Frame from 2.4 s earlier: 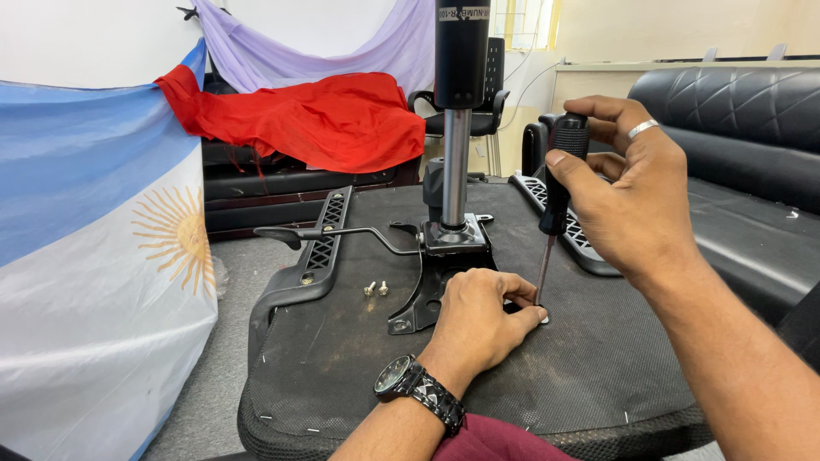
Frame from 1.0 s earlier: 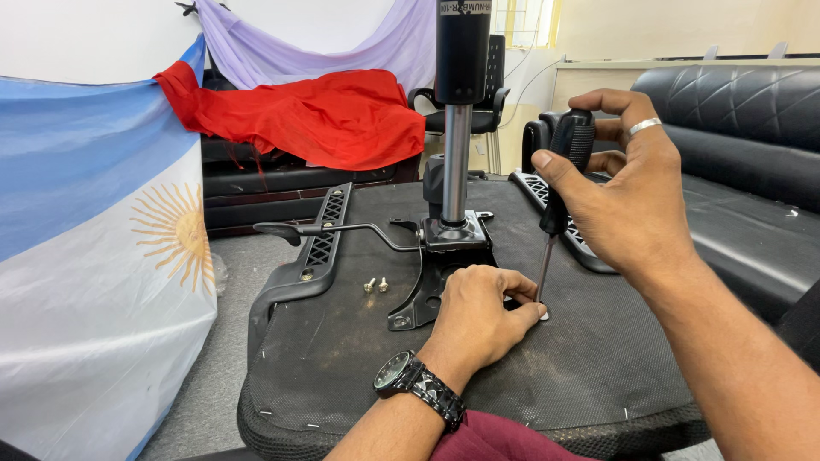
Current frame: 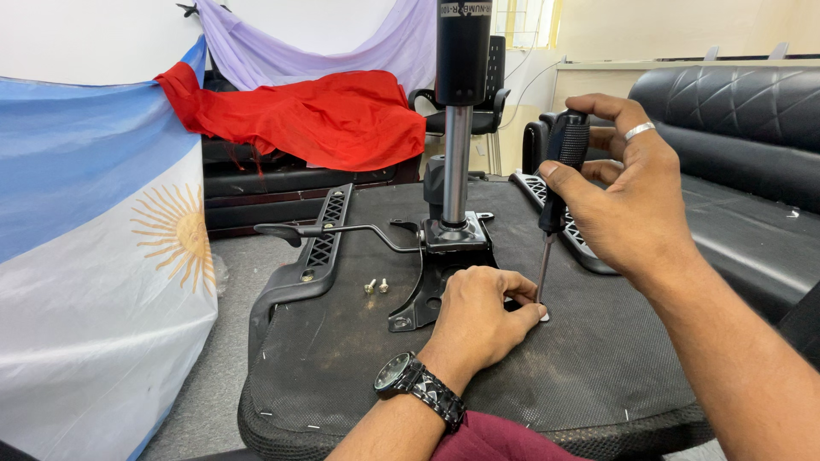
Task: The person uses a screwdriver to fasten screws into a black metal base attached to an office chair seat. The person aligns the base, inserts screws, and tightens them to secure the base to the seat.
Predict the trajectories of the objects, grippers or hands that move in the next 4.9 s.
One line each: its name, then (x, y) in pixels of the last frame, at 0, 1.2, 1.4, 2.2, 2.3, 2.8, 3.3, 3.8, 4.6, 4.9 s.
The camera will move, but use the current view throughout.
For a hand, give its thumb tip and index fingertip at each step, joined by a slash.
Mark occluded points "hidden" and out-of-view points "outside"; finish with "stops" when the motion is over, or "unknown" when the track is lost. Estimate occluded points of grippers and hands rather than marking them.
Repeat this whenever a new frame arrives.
right hand: (546, 170)/(576, 104) (561, 159)/(591, 113) (554, 156)/(590, 113) (548, 156)/(583, 113) (555, 152)/(579, 111) (553, 154)/(581, 108) (547, 162)/(586, 115) (561, 156)/(593, 110) stops

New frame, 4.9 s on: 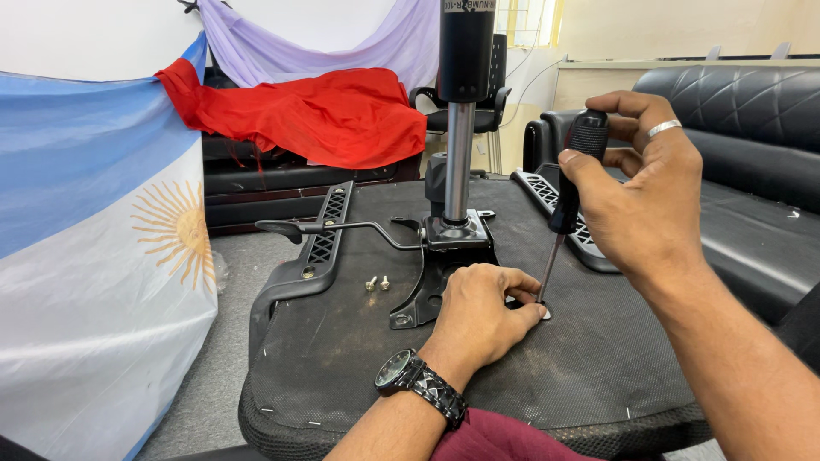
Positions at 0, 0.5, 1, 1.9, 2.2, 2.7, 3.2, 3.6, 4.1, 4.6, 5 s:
right hand: (565, 155)/(593, 105) (556, 157)/(589, 112) (558, 156)/(589, 111) (555, 158)/(586, 110) (556, 160)/(586, 109) (551, 155)/(585, 108) (558, 154)/(590, 110) (557, 157)/(588, 110) (553, 161)/(579, 108) (547, 171)/(580, 119) (547, 165)/(581, 114)

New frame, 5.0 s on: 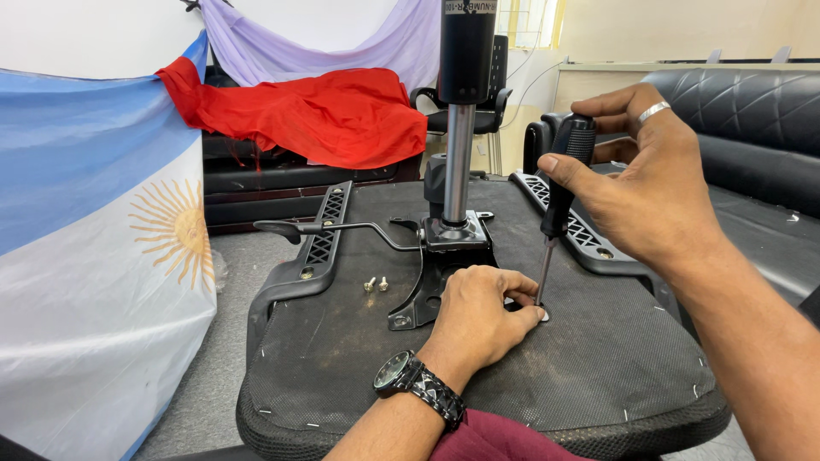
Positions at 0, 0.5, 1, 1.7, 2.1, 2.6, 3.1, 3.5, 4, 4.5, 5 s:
right hand: (547, 167)/(582, 116) (548, 169)/(579, 116) (552, 170)/(581, 121) (559, 168)/(587, 120) (555, 168)/(568, 114) (565, 164)/(584, 112) (554, 173)/(573, 122) (548, 173)/(571, 122) (537, 171)/(562, 122) (536, 170)/(567, 121) (546, 182)/(565, 126)

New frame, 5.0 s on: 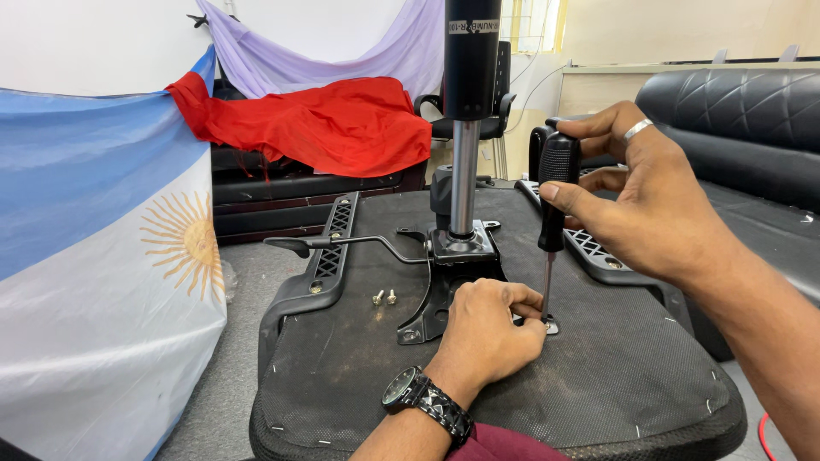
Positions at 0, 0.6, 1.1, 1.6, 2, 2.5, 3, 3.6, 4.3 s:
black-handled screwdriver: (553, 223) (554, 225) (565, 219) (604, 304) (536, 277) stops
small silver screw: (391, 297) (391, 297) (391, 297) (391, 297) (391, 297) (397, 301) (403, 301) (412, 301) (417, 334)
left hand: (533, 320)/(541, 302) (536, 324)/(540, 305) (526, 309)/(533, 294) (469, 269)/(482, 260) (378, 273)/(382, 255) (401, 307)/(393, 295) (410, 294)/(405, 290) (403, 294)/(405, 298) (413, 322)/(409, 326)
right hand: (550, 195)/(568, 139) (539, 190)/(574, 136) (565, 181)/(604, 133) (576, 239)/(568, 256) (511, 293)/(537, 261) (511, 299)/(540, 288) (509, 299)/(539, 286) (510, 296)/(543, 276) (512, 297)/(547, 275)

